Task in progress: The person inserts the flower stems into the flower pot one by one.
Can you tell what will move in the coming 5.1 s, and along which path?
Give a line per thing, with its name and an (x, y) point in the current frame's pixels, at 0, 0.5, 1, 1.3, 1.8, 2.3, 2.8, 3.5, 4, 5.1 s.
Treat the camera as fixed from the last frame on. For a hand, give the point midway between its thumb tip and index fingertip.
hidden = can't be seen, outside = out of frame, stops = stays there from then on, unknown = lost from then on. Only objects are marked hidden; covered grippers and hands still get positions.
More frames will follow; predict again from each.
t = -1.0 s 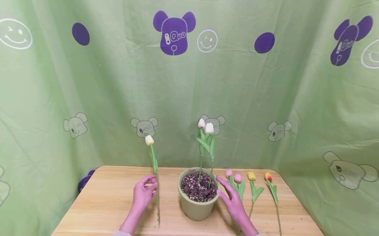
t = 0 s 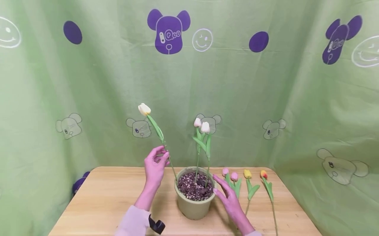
cream artificial tulip: (163, 140) (174, 142) (179, 145) (180, 146) (184, 146) (182, 147) (187, 148) (184, 148) stops
left hand: (177, 150) (187, 151) (192, 152) (191, 152) (195, 155) (195, 156) (196, 157) (195, 158) (193, 158) (195, 162)

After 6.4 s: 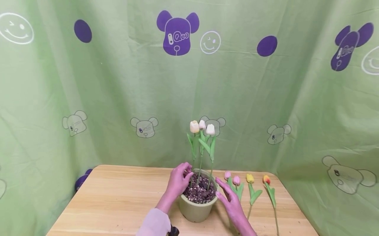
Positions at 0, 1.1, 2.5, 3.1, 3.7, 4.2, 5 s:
cream artificial tulip: (194, 153) (194, 153) (196, 154) (194, 152) (194, 153) (185, 156) (185, 156)
left hand: (202, 170) (201, 163) (201, 167) (200, 165) (199, 164) (193, 165) (188, 178)

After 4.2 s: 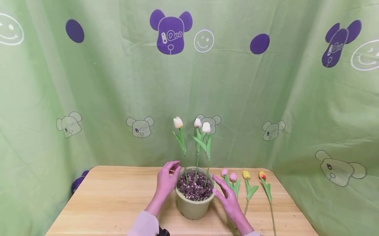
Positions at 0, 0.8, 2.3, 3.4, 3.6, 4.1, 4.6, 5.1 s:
left hand: (190, 164) (185, 177) (187, 180) stops
right hand: (223, 181) (223, 181) (223, 180) (287, 197) (287, 201) (279, 203) (273, 205) (273, 206)

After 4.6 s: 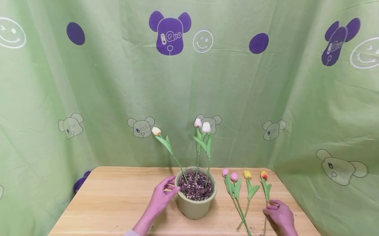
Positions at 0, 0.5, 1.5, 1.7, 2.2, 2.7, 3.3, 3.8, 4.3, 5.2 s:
orange-red artificial tulip: (267, 199) (267, 200) (271, 197) (270, 195) (264, 191) (257, 187) (251, 179) (242, 169) (229, 160) (210, 157)
right hand: (275, 205) (275, 206) (278, 202) (275, 200) (271, 196) (264, 193) (256, 185) (247, 176) (232, 170) (214, 164)

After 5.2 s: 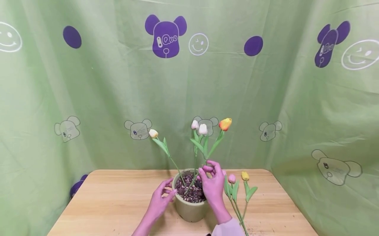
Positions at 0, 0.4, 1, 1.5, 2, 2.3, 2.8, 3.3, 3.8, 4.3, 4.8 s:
orange-red artificial tulip: (207, 158) (207, 158) (210, 158) (211, 158) (204, 157) (196, 159) (192, 160) (187, 162) (179, 165) (175, 165) (174, 164)
right hand: (211, 165) (211, 164) (214, 164) (215, 164) (208, 163) (202, 164) (197, 165) (193, 167) (188, 171) stops

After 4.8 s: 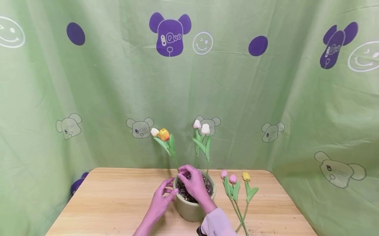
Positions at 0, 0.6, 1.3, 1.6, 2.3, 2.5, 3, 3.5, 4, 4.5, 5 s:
orange-red artificial tulip: (176, 164) (175, 164) (176, 164) (176, 164) (168, 165) stops
right hand: (188, 172) (187, 173) (187, 176) (188, 175) (187, 173) (188, 172) (199, 173) (251, 182) (262, 203) (257, 204) (256, 206)

